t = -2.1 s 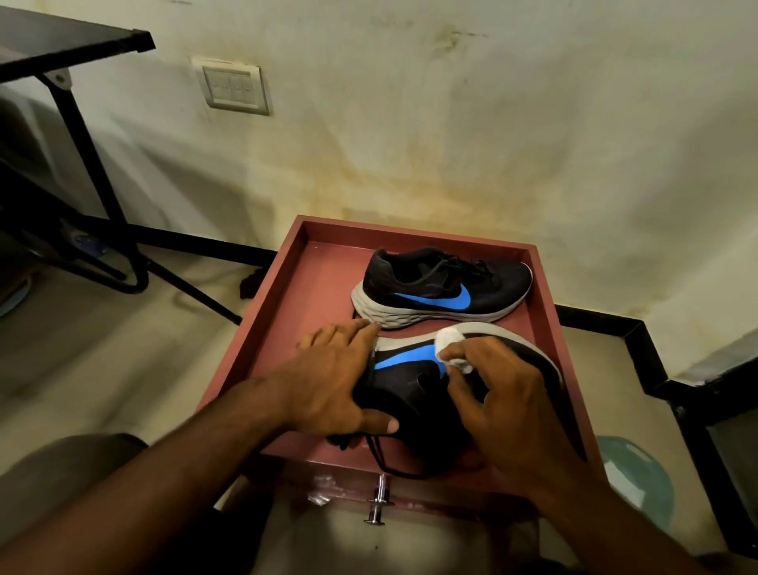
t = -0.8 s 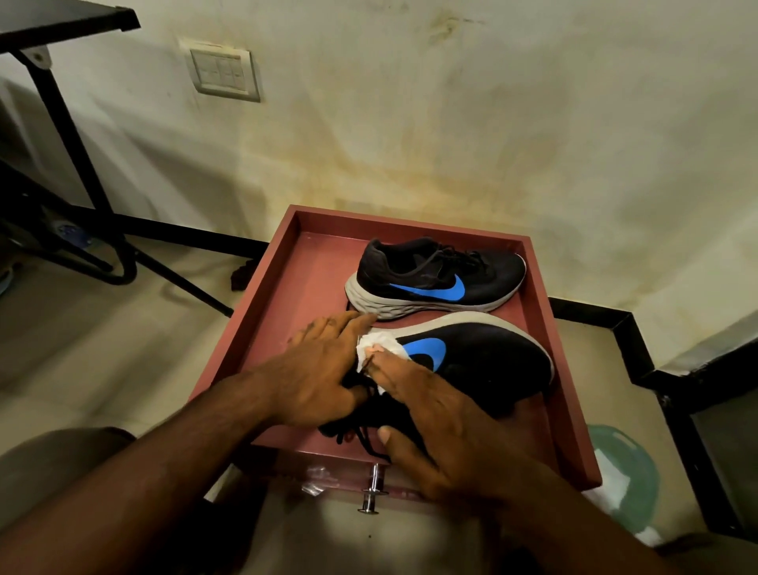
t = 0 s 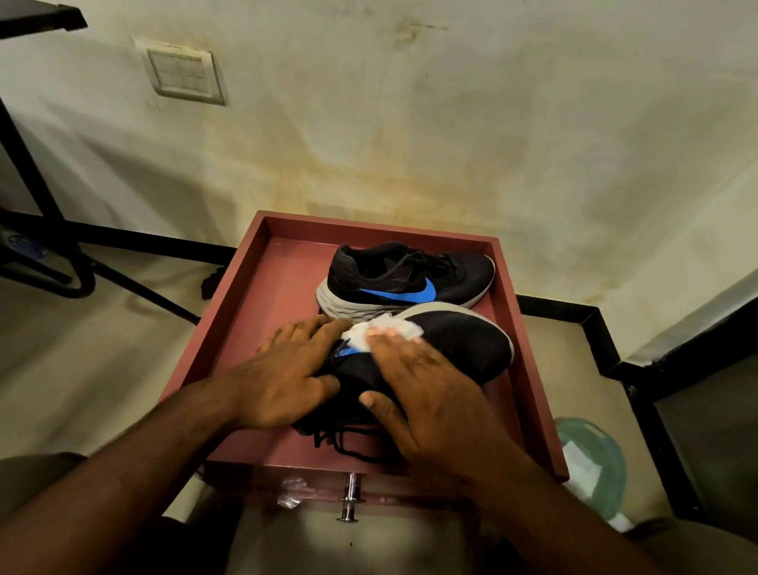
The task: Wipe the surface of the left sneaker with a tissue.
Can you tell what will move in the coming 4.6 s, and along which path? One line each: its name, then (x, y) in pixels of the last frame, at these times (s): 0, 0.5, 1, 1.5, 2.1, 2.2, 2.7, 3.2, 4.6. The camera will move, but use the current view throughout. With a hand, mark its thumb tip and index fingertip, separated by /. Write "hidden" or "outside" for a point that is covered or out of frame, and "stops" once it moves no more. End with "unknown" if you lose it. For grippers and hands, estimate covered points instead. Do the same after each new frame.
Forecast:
crumpled white tissue: (381, 332) (402, 329) (399, 338) (373, 336) (431, 349) (436, 339) (446, 335) (413, 339) (376, 346)
right hand: (368, 391)/(373, 331) (387, 372)/(388, 319) (430, 347)/(419, 339) (381, 387)/(371, 336) (423, 352)/(424, 343) (436, 342)/(434, 331) (443, 348)/(439, 329) (424, 361)/(412, 349) (384, 386)/(372, 346)

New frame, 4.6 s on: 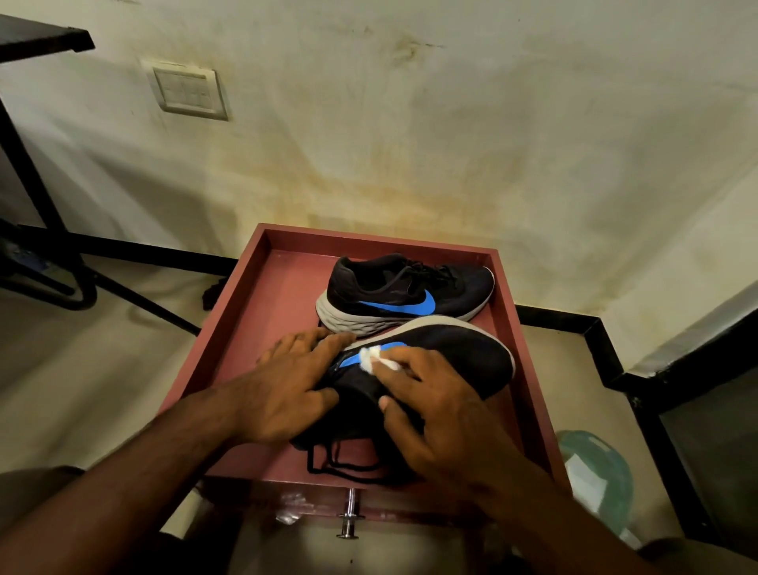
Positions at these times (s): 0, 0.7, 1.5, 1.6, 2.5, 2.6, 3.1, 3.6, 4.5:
crumpled white tissue: (377, 359) (431, 345) (447, 342) (435, 353) (395, 356) (395, 356) (435, 345) (461, 340) (457, 354)
right hand: (384, 399)/(373, 359) (425, 355)/(430, 347) (442, 344)/(452, 353) (424, 365)/(433, 355) (388, 404)/(391, 355) (390, 402)/(393, 353) (432, 356)/(435, 348) (466, 350)/(468, 357) (457, 360)/(461, 361)

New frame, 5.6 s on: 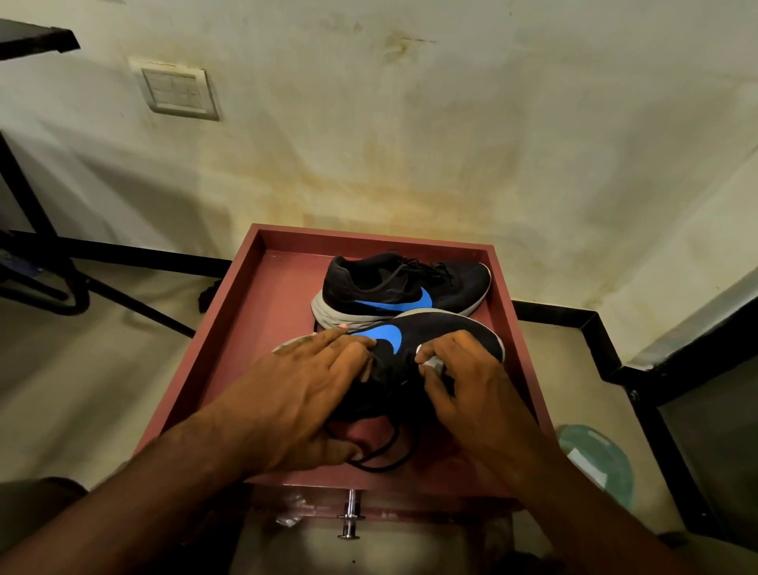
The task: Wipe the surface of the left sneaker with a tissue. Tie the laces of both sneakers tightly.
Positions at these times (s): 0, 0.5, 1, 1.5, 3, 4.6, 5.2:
black sneaker with blue swoosh (left-foot): (391, 362) (377, 388) (257, 227) (291, 372) (304, 366) stops
black sneaker with blue swoosh (right-foot): (402, 288) (402, 288) (402, 288) (429, 327) (379, 369) stops
crumpled white tissue: (430, 359) (467, 343) (484, 344) (488, 348) hidden hidden hidden
black shoelace: (385, 448) (376, 440) (279, 231) (326, 369) (310, 296) hidden hidden
black shoelace: (429, 269) (429, 269) (429, 269) (417, 284) (371, 307) stops
left hand: (362, 453)/(368, 361) (345, 427)/(332, 412) (266, 294)/(229, 298) (268, 404)/(238, 383) (271, 293)/(268, 311) unknown
right hand: (427, 365)/(420, 358) (484, 325)/(471, 321) (490, 308)/(476, 304) (485, 312)/(476, 311) (453, 389)/(458, 404) unknown

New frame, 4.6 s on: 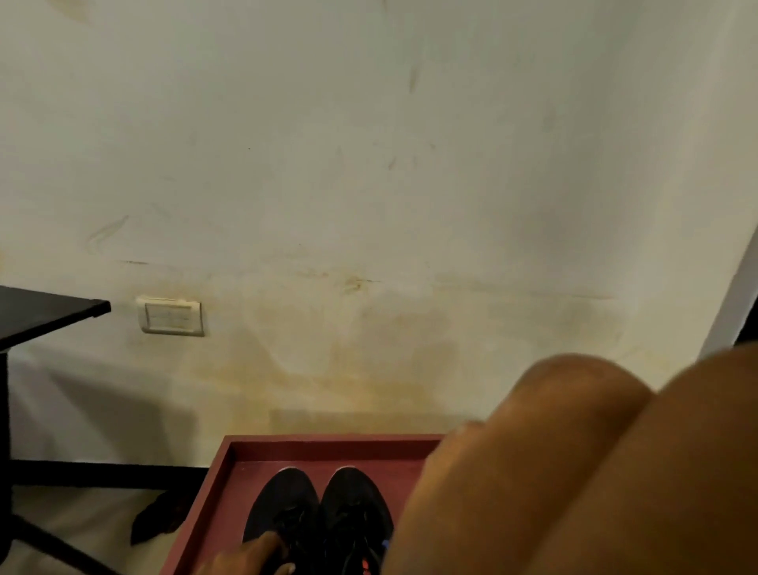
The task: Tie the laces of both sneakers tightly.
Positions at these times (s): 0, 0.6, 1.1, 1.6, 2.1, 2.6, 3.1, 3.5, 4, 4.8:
black shoelace: hidden hidden (180, 538) (252, 559) (247, 517) (241, 537) (257, 538) (266, 533) (291, 474) (293, 415)
black shoelace: (347, 541) (347, 541) (347, 541) (346, 532) (345, 524) (399, 470) (371, 526) stops

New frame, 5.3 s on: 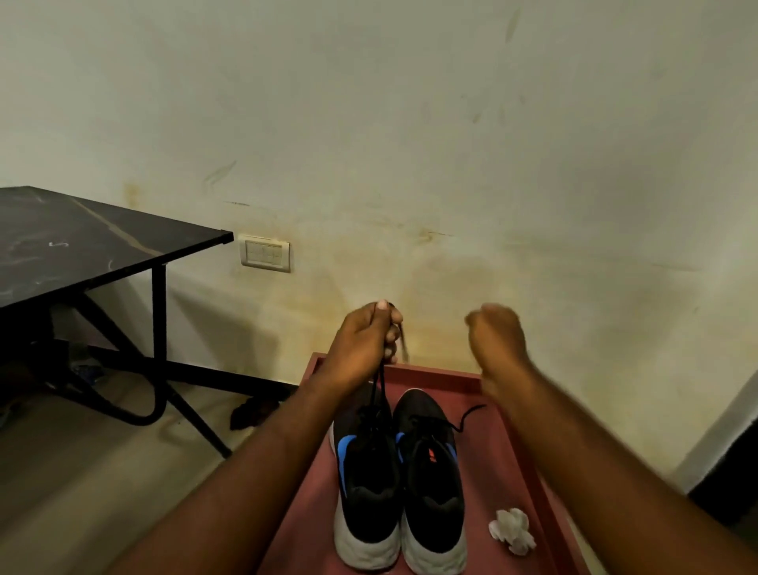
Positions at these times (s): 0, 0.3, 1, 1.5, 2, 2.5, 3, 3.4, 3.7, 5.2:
black shoelace: (381, 368) (382, 350) (376, 406) (385, 407) (411, 411) (400, 415) (397, 416) (386, 415) (399, 405) (386, 422)
left hand: (386, 298)/(402, 324) (388, 291)/(374, 304) (368, 383)/(373, 391) (393, 408)/(398, 392) (394, 442)/(407, 412) (389, 418)/(379, 425) (385, 416)/(379, 426) (382, 404)/(386, 430) (373, 398)/(372, 424) (336, 379)/(340, 401)
right hand: (471, 322)/(471, 312) (378, 394)/(370, 411) (390, 393)/(391, 409) (385, 419)/(377, 417) (398, 417)/(405, 408) (404, 426)/(410, 411) (414, 424)/(408, 421) (388, 423)/(387, 418) (450, 378)/(442, 401) (439, 397)/(437, 421)

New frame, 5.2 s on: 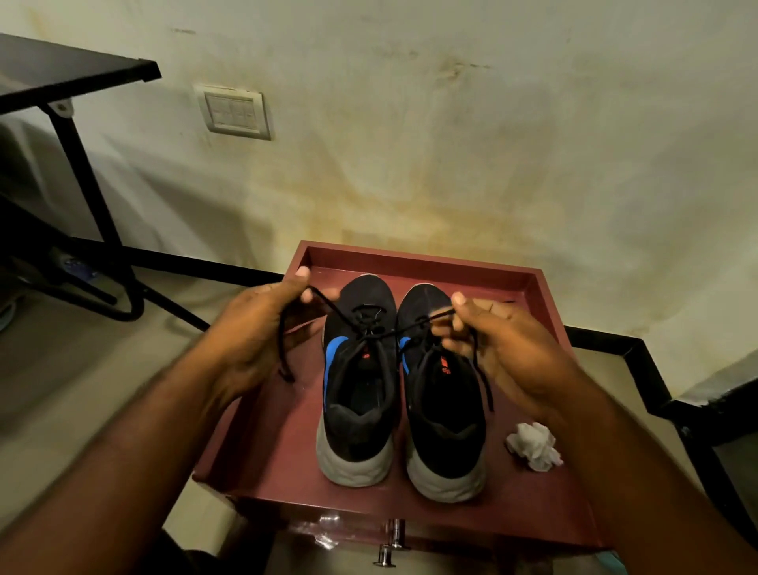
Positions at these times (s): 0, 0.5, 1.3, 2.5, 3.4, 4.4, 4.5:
black sneaker with blue swoosh (right-foot): (441, 392) (441, 392) (441, 392) (441, 392) (474, 410) stops
black shoelace: (373, 336) (390, 326) (376, 315) (360, 345) (346, 337) stops
black shoelace: (431, 339) (431, 339) (431, 339) (431, 339) (472, 357) (513, 277) (533, 291)
left hand: (312, 274)/(316, 303) (372, 321)/(376, 301) (376, 321)/(372, 306) (309, 338)/(306, 338) (449, 368)/(402, 380) (520, 293)/(525, 280) (534, 310)/(538, 301)
right hand: (455, 298)/(451, 330) (411, 310)/(402, 297) (386, 316)/(394, 298) (418, 345)/(431, 356) (504, 408)/(511, 401) (464, 341)/(453, 350) (465, 347)/(455, 346)

